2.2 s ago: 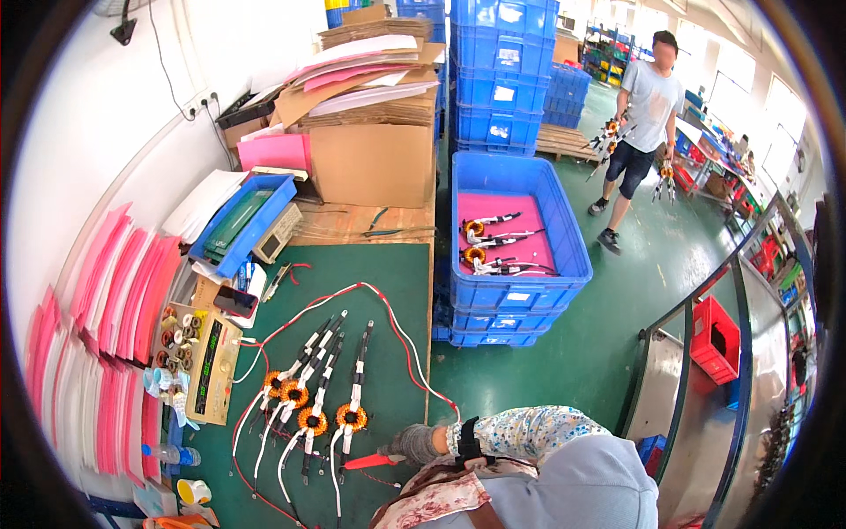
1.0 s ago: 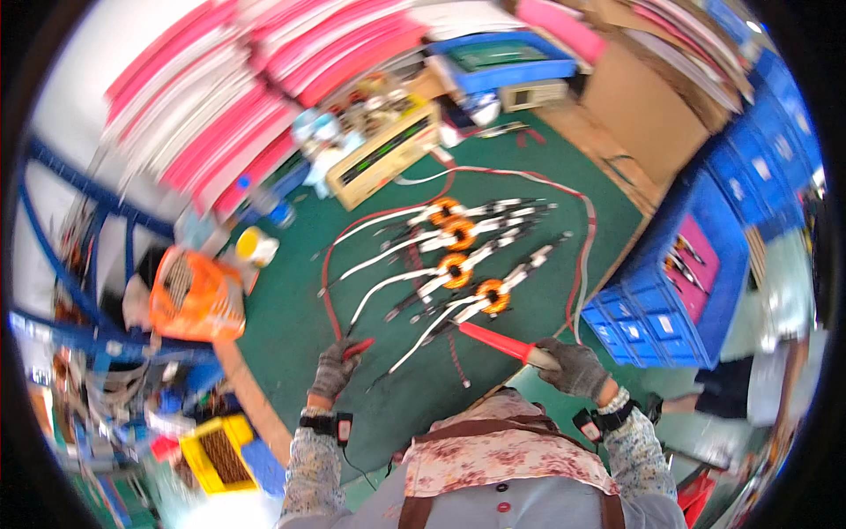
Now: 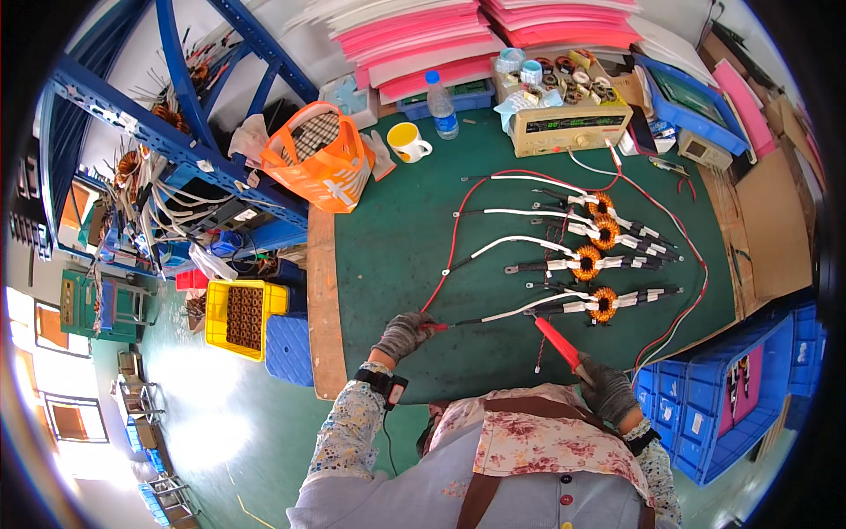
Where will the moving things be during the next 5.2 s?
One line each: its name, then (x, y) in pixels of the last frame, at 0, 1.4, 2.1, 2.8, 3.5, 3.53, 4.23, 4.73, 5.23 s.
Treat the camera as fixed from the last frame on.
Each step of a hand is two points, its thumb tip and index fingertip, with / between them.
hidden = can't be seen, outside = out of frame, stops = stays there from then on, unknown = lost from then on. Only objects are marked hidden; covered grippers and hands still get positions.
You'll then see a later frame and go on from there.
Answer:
red test probe with white handle: (564, 349) (564, 346) (564, 349) (548, 305) (552, 307) (552, 308) (550, 303) stops
red alligator clip test lead: (435, 327) (441, 330) (440, 332) (439, 278) (440, 283) (440, 283) (433, 284) stops
left hand: (433, 331)/(430, 321) (436, 330)/(438, 322) (435, 335)/(437, 326) (435, 287)/(436, 275) (435, 290)/(436, 279) (435, 290)/(436, 278) (428, 292)/(428, 281) stops
right hand: (583, 384)/(584, 355) (583, 384)/(582, 352) (579, 384)/(581, 354) (567, 343)/(567, 313) (572, 345)/(569, 322) (573, 345)/(569, 322) (575, 338)/(570, 311) (578, 333)/(572, 306) (581, 333)/(575, 306)

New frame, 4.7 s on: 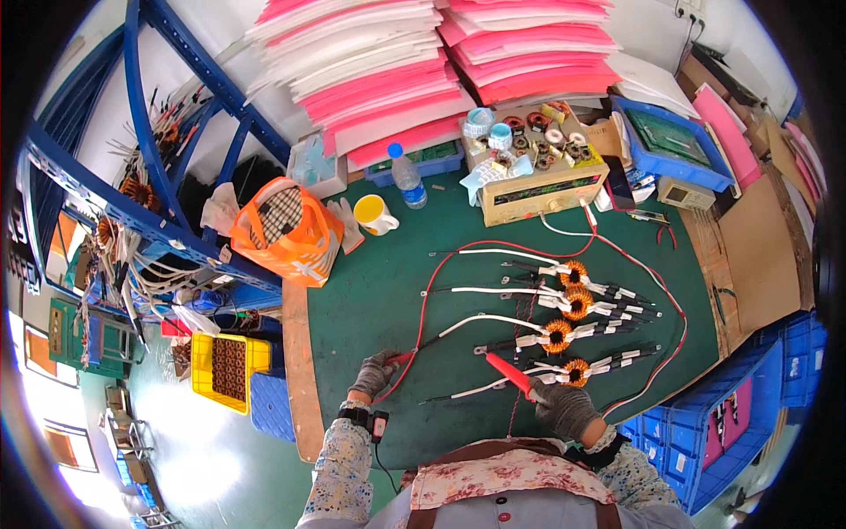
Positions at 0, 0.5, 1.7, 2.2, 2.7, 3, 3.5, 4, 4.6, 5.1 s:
red test probe with white handle: (514, 376) (516, 375) (530, 327) (527, 327) (529, 325) (528, 325) (527, 325) (525, 325) (528, 325) (534, 287)
red alligator clip test lead: (400, 358) (401, 359) (416, 307) (416, 312) (414, 306) (415, 307) (414, 308) (412, 308) (415, 307) (403, 270)
left hand: (397, 363)/(397, 354) (398, 366)/(396, 356) (413, 314)/(415, 302) (414, 317)/(416, 306) (410, 312)/(412, 302) (411, 314)/(412, 302) (410, 313)/(412, 302) (409, 314)/(411, 303) (410, 315)/(411, 303) (403, 279)/(403, 266)
right hand: (540, 405)/(535, 379) (542, 406)/(537, 380) (549, 367)/(547, 337) (546, 364)/(544, 336) (549, 361)/(547, 332) (547, 362)/(547, 337) (545, 363)/(543, 336) (544, 361)/(543, 335) (548, 362)/(546, 337) (553, 325)/(554, 298)

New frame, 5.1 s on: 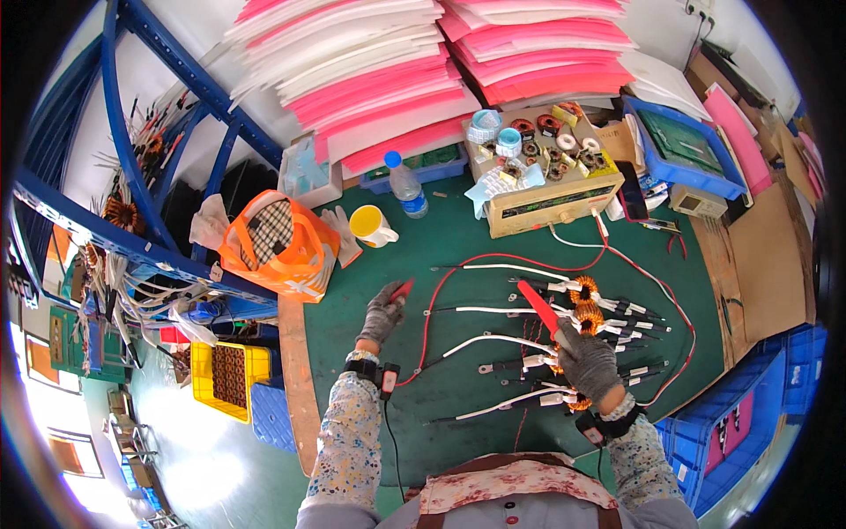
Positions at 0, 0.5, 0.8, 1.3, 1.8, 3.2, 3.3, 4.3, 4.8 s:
red test probe with white handle: (543, 311) (540, 314) (543, 312) (536, 312) (533, 311) (536, 309) (536, 309) (695, 298) (688, 312)
red alligator clip test lead: (403, 288) (421, 281) (430, 281) (428, 282) (428, 278) (431, 272) (431, 272) (382, 313) (382, 313)
copper toroidal coil with black and white leads: (579, 397) (579, 397) (579, 397) (579, 397) (579, 397) (579, 397) (579, 397) (588, 388) (635, 419)
left hand: (404, 299)/(403, 284) (419, 294)/(421, 278) (424, 293)/(426, 277) (422, 293)/(424, 276) (421, 287)/(425, 272) (419, 281)/(424, 264) (417, 281)/(422, 264) (526, 399)/(529, 371) (571, 431)/(566, 416)
right hand: (563, 352)/(564, 323) (560, 357)/(562, 328) (563, 357)/(565, 326) (553, 353)/(554, 325) (545, 351)/(551, 323) (544, 348)/(551, 321) (541, 348)/(548, 320) (699, 329)/(705, 314) (652, 393)/(651, 376)

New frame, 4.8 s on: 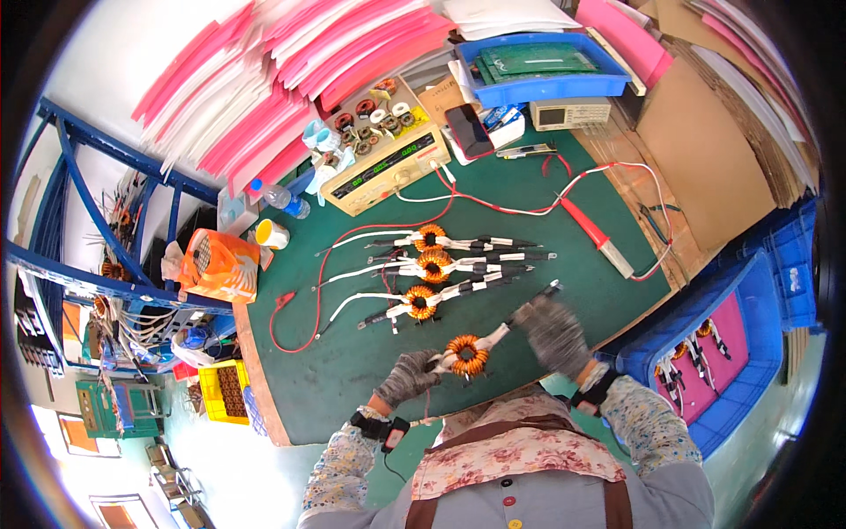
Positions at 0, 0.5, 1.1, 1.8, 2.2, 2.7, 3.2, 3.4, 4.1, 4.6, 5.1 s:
copper toroidal coil with black and white leads: (465, 354) (490, 385) (518, 373) (664, 376) (770, 326) (775, 313) (716, 303) (705, 306) (722, 310) stops
copper toroidal coil with black and white leads: (420, 303) (420, 303) (420, 303) (420, 303) (420, 303) (420, 303) (420, 303) (420, 303) (426, 303) (487, 333) (549, 333)
left hand: (441, 374)/(441, 360) (450, 410)/(459, 369) (467, 367)/(490, 338) (571, 372)/(585, 332) (731, 364)/(725, 342) (739, 371)/(752, 328) (618, 333)/(612, 323) (570, 343)/(563, 334) (418, 314)/(406, 290) (459, 359)/(457, 332) (504, 347)/(523, 309)
right hand: (540, 330)/(526, 310) (539, 361)/(525, 345) (551, 380)/(557, 353) (648, 408)/(654, 375) (750, 355)/(740, 324) (745, 327)/(755, 311) (706, 323)/(723, 299) (695, 327)/(715, 304) (723, 306)/(730, 285) (534, 333)/(520, 312) (577, 344)/(571, 317)

